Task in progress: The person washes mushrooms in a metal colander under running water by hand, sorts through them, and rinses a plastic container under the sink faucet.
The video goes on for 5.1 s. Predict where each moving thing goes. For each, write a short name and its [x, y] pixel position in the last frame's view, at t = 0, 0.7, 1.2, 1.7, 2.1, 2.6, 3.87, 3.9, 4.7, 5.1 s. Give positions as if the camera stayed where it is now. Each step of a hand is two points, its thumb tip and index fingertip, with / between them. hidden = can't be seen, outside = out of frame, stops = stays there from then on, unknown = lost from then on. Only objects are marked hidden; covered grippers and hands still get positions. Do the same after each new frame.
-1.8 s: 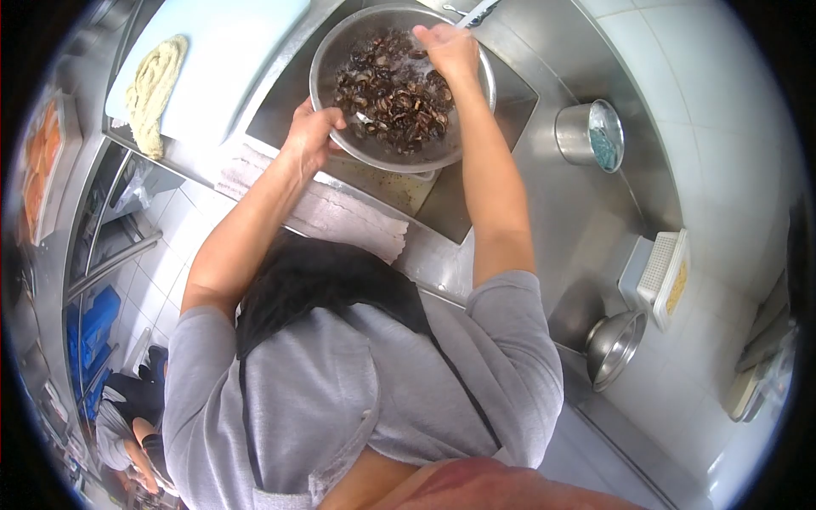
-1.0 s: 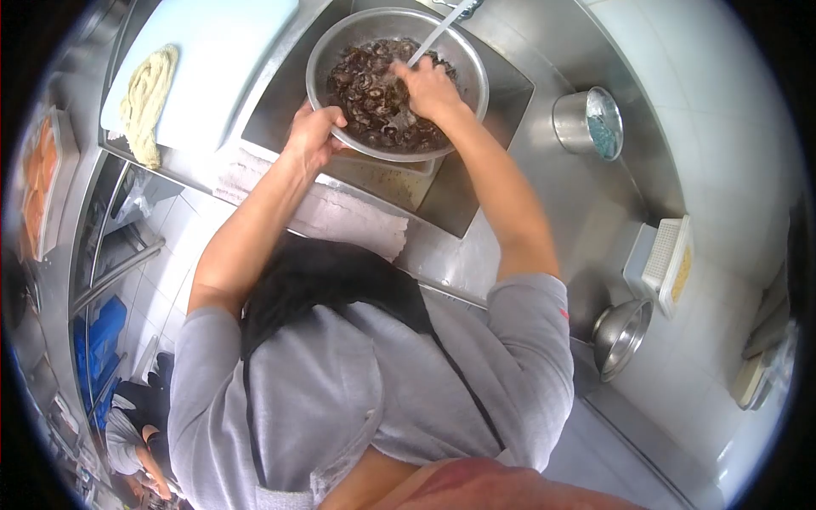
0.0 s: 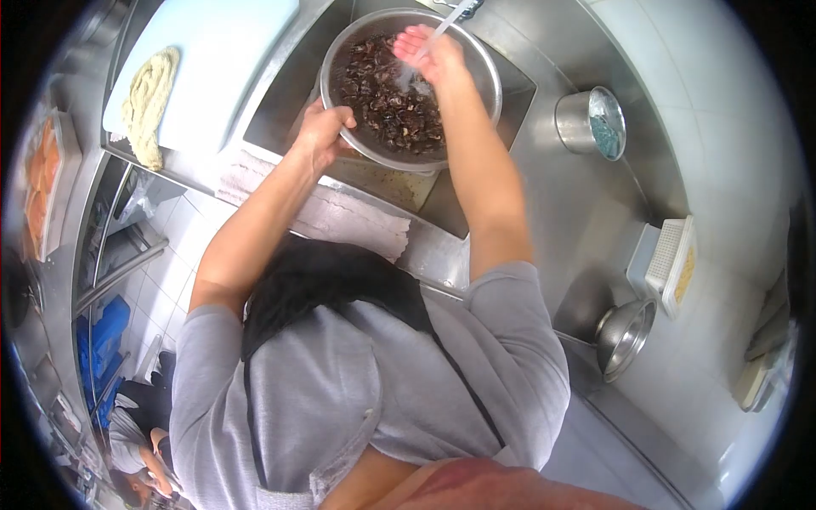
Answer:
metal colander of mushrooms: [409, 89] [400, 83] [384, 83] [402, 86] [378, 67] [388, 90] [370, 62] [370, 61] [349, 51] [339, 51]
clear rectangular plastic container: [396, 167] [396, 167] [396, 167] [396, 167] [396, 167] hidden [384, 146] [383, 146] [379, 131] [399, 124]
left hand: [353, 118]/[349, 103] [342, 115]/[340, 97] [328, 119]/[326, 101] [347, 121]/[343, 99] [335, 111]/[328, 91] [333, 117]/[331, 98] [305, 96]/[302, 78] [304, 92]/[301, 75] [281, 75]/[280, 67] [274, 76]/[272, 69]
right hand: [415, 30]/[406, 32] [370, 117]/[361, 96] [393, 135]/[381, 107] [428, 27]/[416, 33] [406, 32]/[401, 35] [414, 23]/[407, 25] [437, 126]/[444, 128] [434, 133]/[439, 135] [431, 138]/[437, 137] [446, 116]/[454, 113]

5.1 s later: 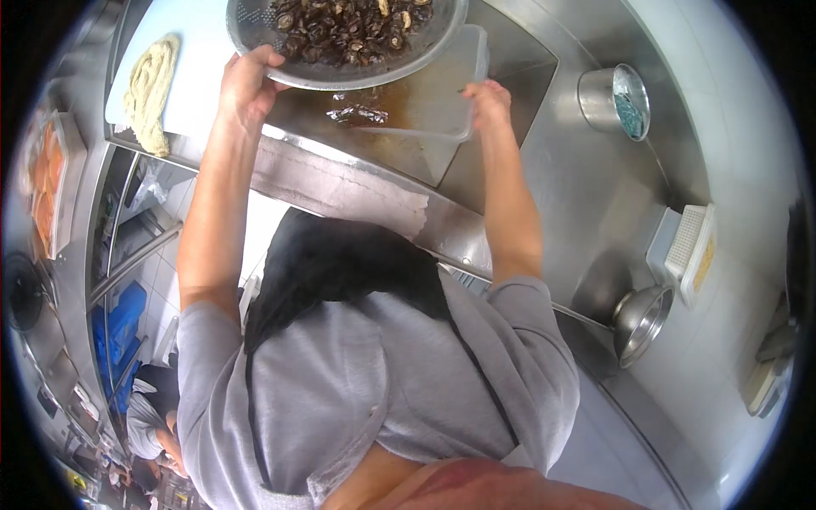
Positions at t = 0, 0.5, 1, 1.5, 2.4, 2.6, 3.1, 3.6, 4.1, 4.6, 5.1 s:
metal colander of mushrooms: [347, 23] [347, 28] [340, 27] [346, 24] [377, 49] [378, 49] [398, 53] [399, 70] [410, 71] [405, 78] [408, 53]
clear rectangular plastic container: [414, 97] [475, 90] [499, 118] [480, 148] [446, 131] [430, 150] stops
left hand: [278, 53]/[276, 46] [278, 62]/[275, 54] [267, 67]/[268, 58] [273, 70]/[272, 61] [309, 97]/[306, 75] [310, 98]/[308, 77] [335, 99]/[331, 76] [338, 114]/[334, 92] [344, 115]/[342, 97] [339, 118]/[338, 101] [331, 72]/[335, 56]
right hand: [464, 89]/[473, 85] [472, 65]/[493, 69] [486, 58]/[516, 68] [508, 57]/[532, 70] [478, 94]/[478, 91] [501, 56]/[496, 49] [371, 97]/[363, 53] [448, 54]/[447, 36] [374, 111]/[359, 75] [392, 151]/[364, 132] [442, 34]/[434, 38]

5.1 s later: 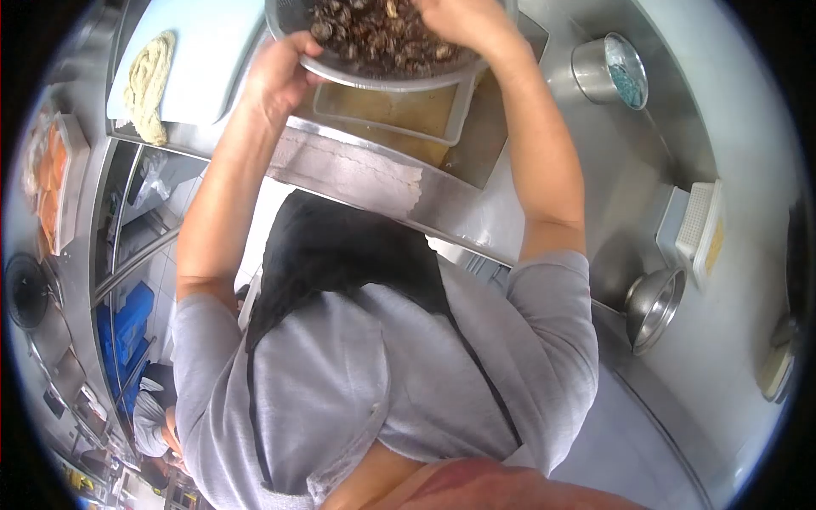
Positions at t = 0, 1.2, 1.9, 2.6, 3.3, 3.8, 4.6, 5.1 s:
metal colander of mushrooms: [389, 25] [384, 68] [386, 70] [384, 65] stops
single brown mushroom: hidden hidden hidden hidden [361, 90] [395, 56] [422, 44] [419, 31]
left hand: [315, 48]/[318, 34] [325, 115]/[324, 90] stops
right hand: outside/[408, 3] [372, 66]/[364, 50] [351, 81]/[341, 63] [350, 97]/[347, 81] [365, 99]/[360, 83] [393, 56]/[400, 47] outside/[430, 30] outside/[425, 13]

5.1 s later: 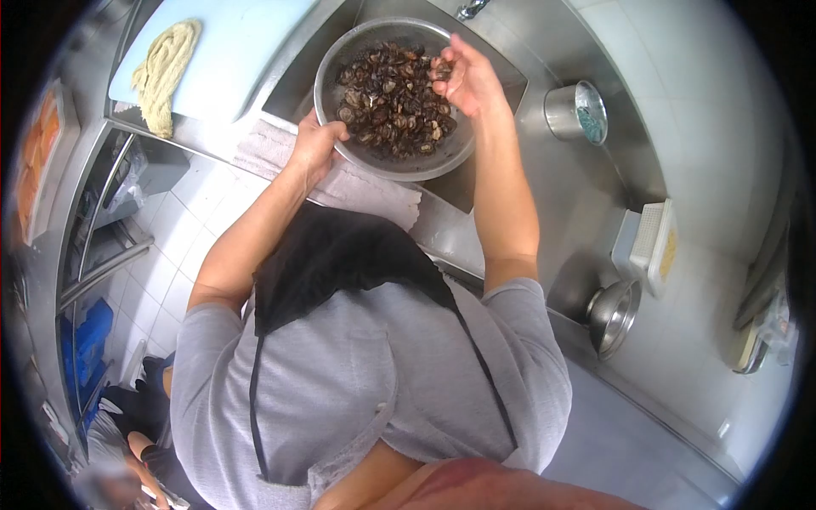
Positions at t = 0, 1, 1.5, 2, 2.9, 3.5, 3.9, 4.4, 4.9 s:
single brown mushroom: [444, 73] [453, 72] hidden hidden hidden [430, 82] [428, 83] [431, 88] [424, 93]
right hand: [454, 37]/[451, 59] [450, 41]/[447, 55] [479, 36]/[469, 65] [472, 23]/[472, 56] [471, 16]/[470, 44] [441, 74]/[430, 70] [434, 83]/[432, 71] [432, 90]/[437, 81] [423, 90]/[430, 72]

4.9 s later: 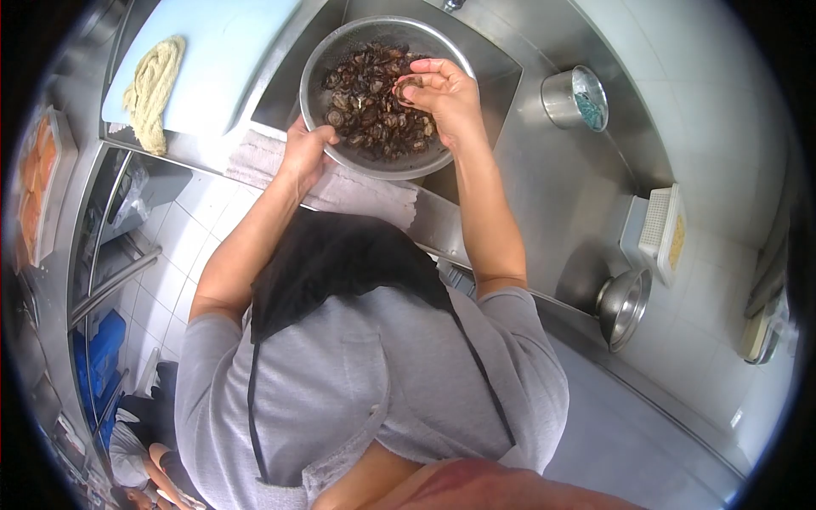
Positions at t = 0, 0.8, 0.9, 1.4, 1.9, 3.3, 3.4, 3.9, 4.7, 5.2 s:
single brown mushroom: [408, 91] [414, 85] [439, 81] [660, 400] [601, 142] [465, 67] [465, 68] [475, 57] [479, 88] [478, 101]
right hand: [406, 88]/[413, 68] [419, 87]/[418, 66] [449, 88]/[449, 58] [701, 408]/[689, 380] [633, 140]/[659, 164] [474, 64]/[474, 48] [475, 65]/[474, 49] [470, 66]/[478, 38] [492, 82]/[488, 70] [479, 108]/[477, 81]

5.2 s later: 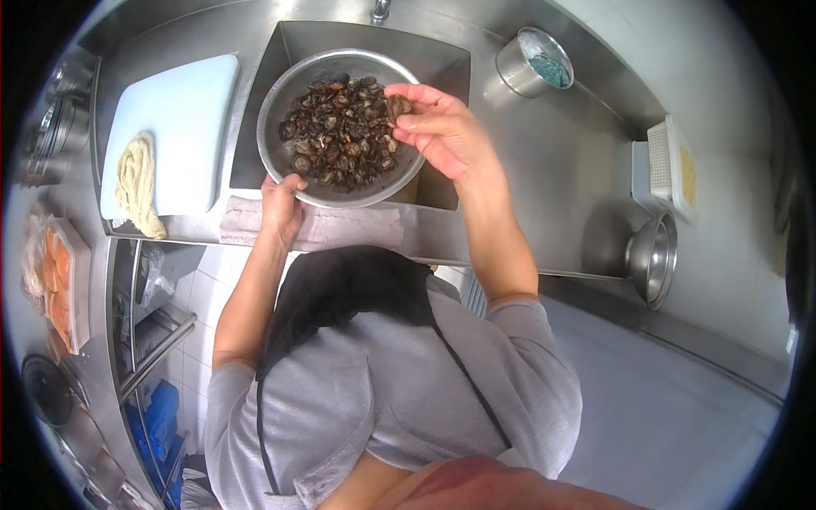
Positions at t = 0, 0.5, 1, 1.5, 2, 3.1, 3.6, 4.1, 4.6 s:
metal colander of mushrooms: [342, 127] [341, 128] [341, 129] [341, 129] [340, 129] [340, 129] [353, 126] [484, 136] [501, 153]
single brown mushroom: [399, 110] [386, 120] [392, 121] [402, 115] [392, 101] [394, 115] [402, 118] [509, 131] [528, 130]
left hand: [303, 183]/[298, 162] [303, 180]/[298, 162] [303, 181]/[297, 163] [303, 181]/[297, 164] [303, 179]/[296, 163] [304, 180]/[298, 164] [306, 176]/[300, 156] [427, 153]/[424, 134] [460, 149]/[458, 148]
right hand: [401, 117]/[393, 90] [375, 125]/[370, 113] [382, 117]/[380, 112] [396, 108]/[395, 110] [407, 96]/[390, 90] [387, 125]/[381, 99] [399, 127]/[393, 111] [520, 132]/[523, 114] [523, 133]/[541, 110]

